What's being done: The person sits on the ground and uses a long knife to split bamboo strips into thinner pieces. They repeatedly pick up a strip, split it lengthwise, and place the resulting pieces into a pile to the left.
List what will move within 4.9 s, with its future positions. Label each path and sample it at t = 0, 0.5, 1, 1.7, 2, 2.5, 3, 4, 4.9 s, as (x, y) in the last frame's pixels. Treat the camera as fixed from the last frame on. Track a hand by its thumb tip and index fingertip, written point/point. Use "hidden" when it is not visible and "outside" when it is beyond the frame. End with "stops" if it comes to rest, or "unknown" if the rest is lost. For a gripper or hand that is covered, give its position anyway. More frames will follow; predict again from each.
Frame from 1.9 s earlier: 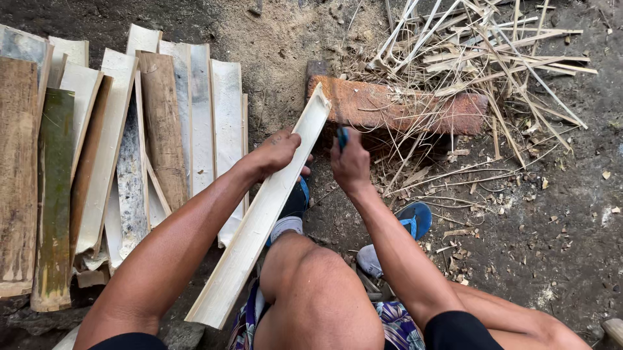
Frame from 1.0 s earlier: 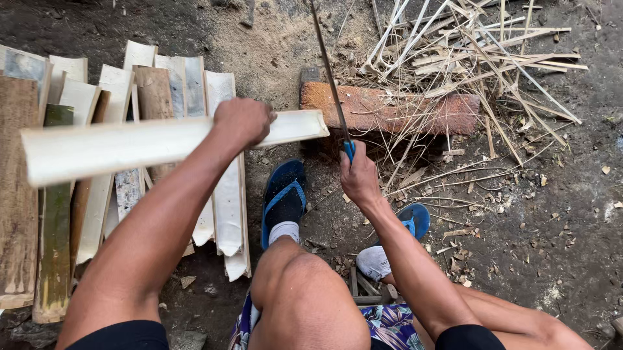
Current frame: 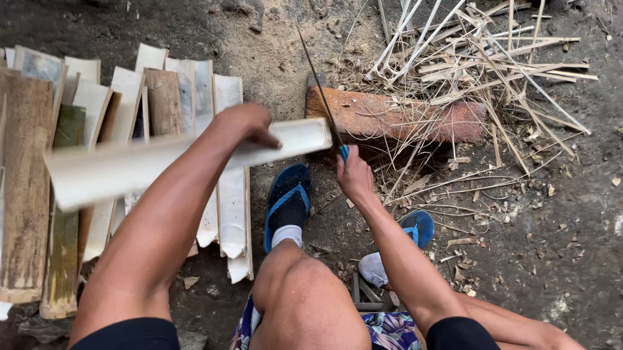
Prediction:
long knife with blue handle: (323, 97) (352, 88) (347, 86) (341, 84) (338, 82) (323, 88) (325, 73) stops
bamboo slat, tan outside and pale inside: (190, 158) (296, 169) (298, 166) (295, 167) (297, 164) (256, 181) (205, 122) (213, 121) (228, 148)
left hand: (277, 141)/(263, 141) (302, 175)/(300, 148) (305, 173)/(302, 145) (300, 173)/(299, 141) (296, 172)/(296, 141) (295, 172)/(294, 139) (263, 116)/(289, 103) (266, 112)/(297, 103) (272, 130)/(294, 110)
right hand: (342, 155)/(346, 155) (342, 148)/(349, 145) (335, 147)/(342, 143) (338, 142)/(340, 143) (343, 142)/(346, 144) (347, 148)/(352, 146) (348, 129)/(355, 132) (356, 126)/(360, 129) (349, 127)/(355, 130)

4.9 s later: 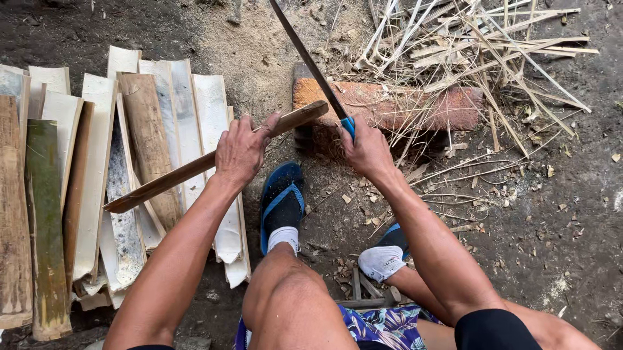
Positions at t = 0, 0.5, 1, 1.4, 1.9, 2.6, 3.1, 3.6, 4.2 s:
long knife with blue handle: (313, 70) (314, 66) (334, 95) (331, 83) (322, 87) (340, 108) (339, 102) (322, 79) (338, 70)
bamboo slat, tan outside and pale inside: (212, 158) (211, 159) (282, 156) (279, 158) (280, 156) (259, 151) (248, 51) (199, 46) (198, 44)
left hand: (260, 134)/(281, 113) (259, 132)/(282, 112) (287, 181)/(273, 129) (279, 169)/(279, 144) (281, 167)/(283, 149) (271, 173)/(247, 133) (293, 92)/(266, 27) (291, 108)/(268, 54) (292, 102)/(272, 53)
right hand: (342, 129)/(349, 131) (345, 124)/(351, 129) (344, 162)/(349, 163) (330, 153)/(340, 144) (324, 154)/(329, 155) (339, 167)/(343, 169) (350, 168)/(353, 162) (343, 146)/(346, 143) (352, 140)/(355, 136)

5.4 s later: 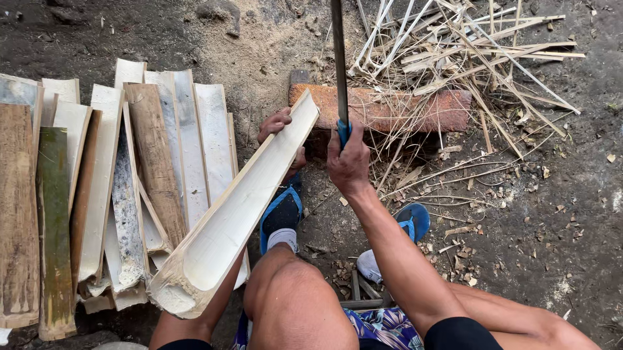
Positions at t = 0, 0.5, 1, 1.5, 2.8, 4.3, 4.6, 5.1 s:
long knife with blue handle: (340, 68) (325, 67) (320, 79) (298, 90) (313, 68) (350, 87) (356, 77) (341, 69)
bamboo slat, tan outside and pale inside: (238, 204) (240, 204) (176, 110) (174, 90) (175, 105) (248, 170) (283, 169) (286, 167)
left hand: (298, 144)/(279, 127) (300, 144)/(280, 126) (253, 115)/(230, 103) (253, 103)/(227, 90) (246, 102)/(233, 100) (271, 179)/(273, 144) (285, 182)/(279, 150) (286, 182)/(279, 153)
right hand: (335, 134)/(343, 130) (331, 141)/(336, 137) (345, 153)/(351, 149) (340, 148)/(348, 141) (340, 127)/(346, 132) (352, 152)/(356, 153) (344, 147)/(348, 145) (332, 135)/(337, 136)

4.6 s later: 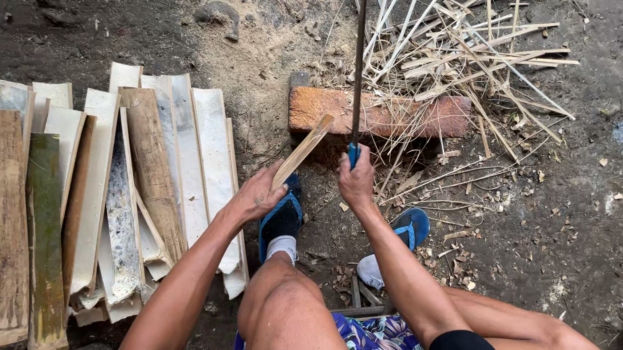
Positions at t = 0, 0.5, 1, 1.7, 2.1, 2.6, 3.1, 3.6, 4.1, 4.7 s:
long knife with blue handle: (357, 83) (342, 74) (344, 75) (320, 66) (324, 64) (322, 90) (327, 74) (304, 79) (307, 90) (310, 125)
bamboo slat, tan outside and pale inside: (282, 175) (285, 173) (285, 173) (279, 169) (277, 166) (256, 173) (266, 161) (268, 159) (277, 165) (189, 212)
left hand: (284, 189)/(278, 155) (285, 188)/(277, 158) (286, 189)/(279, 156) (280, 187)/(277, 151) (275, 185)/(273, 150) (276, 184)/(273, 143) (259, 179)/(260, 159) (261, 179)/(261, 165) (267, 188)/(267, 171) (235, 214)/(198, 171)
right hand: (344, 153)/(348, 151) (332, 141)/(337, 141) (331, 141)/(335, 141) (332, 133)/(337, 132) (340, 140)/(346, 136) (333, 163)/(342, 168) (320, 141)/(327, 136) (312, 143)/(317, 142) (317, 154)/(325, 151) (342, 202)/(350, 193)

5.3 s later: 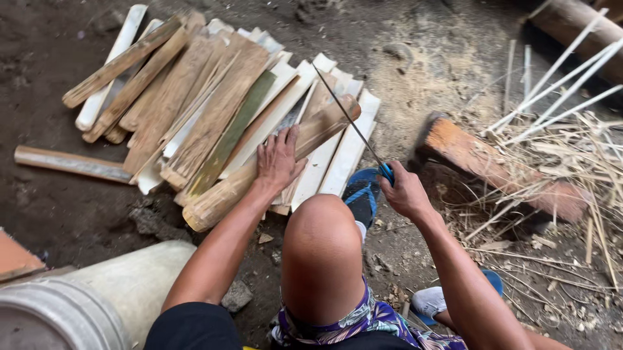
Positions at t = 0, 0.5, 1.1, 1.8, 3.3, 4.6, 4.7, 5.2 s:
long knife with blue handle: (351, 122) (320, 114) (347, 107) (386, 108) (614, 170) outside (618, 151) outside
bamboo slat, tan outside and pale inside: (273, 163) (171, 102) (183, 79) stops
wide bamboo slat with white inside: (349, 151) (349, 151) (349, 151) (336, 116) (510, 150) (520, 164) (519, 165) (533, 163)
left hand: (305, 162)/(294, 127) (235, 112)/(207, 81) (313, 139)/(311, 126) (332, 133)/(338, 115) (505, 196)/(566, 132) (512, 197)/(570, 151) (512, 200)/(571, 152) (523, 197)/(584, 148)
right hand: (379, 177)/(386, 168) (355, 167)/(360, 161) (369, 162)/(374, 157) (389, 163)/(394, 161) (549, 239)/(574, 221) (554, 254)/(582, 251) (552, 255)/(582, 250) (563, 252)/(582, 251)

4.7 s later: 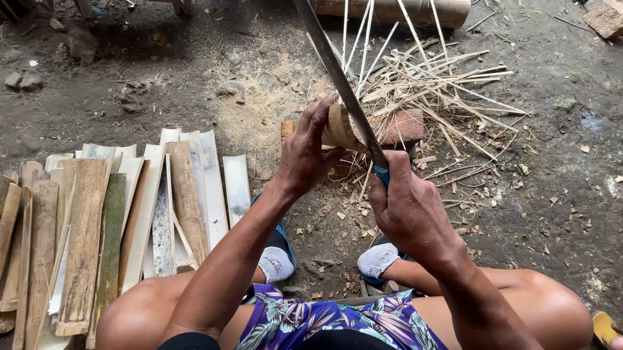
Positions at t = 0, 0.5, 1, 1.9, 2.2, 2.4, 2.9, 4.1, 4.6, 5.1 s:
long knife with blue handle: (341, 83) (348, 85) (364, 53) (345, 93) (326, 134) (335, 143) (323, 139) (332, 145) (327, 134) (353, 142)
wide bamboo slat with white inside: (340, 126) (344, 119) (343, 92) (385, 69) (314, 81) (327, 76) (299, 69) (308, 45) (307, 64) (301, 90)
left hand: (351, 154)/(332, 100) (355, 147)/(334, 93) outside (347, 82)/(341, 34) (325, 48)/(338, 51) (345, 51)/(340, 51) (307, 47)/(293, 14) (323, 33)/outside (306, 26)/(301, 2) (288, 57)/(284, 45)
right hand: (373, 178)/(384, 161) (376, 171)/(385, 161) (408, 142)/(414, 129) (347, 145)/(356, 139) (315, 148)/(324, 143) (328, 151)/(334, 145) (321, 157)/(326, 158) (330, 153)/(337, 152) (344, 177)/(351, 177) (357, 183)/(359, 186)

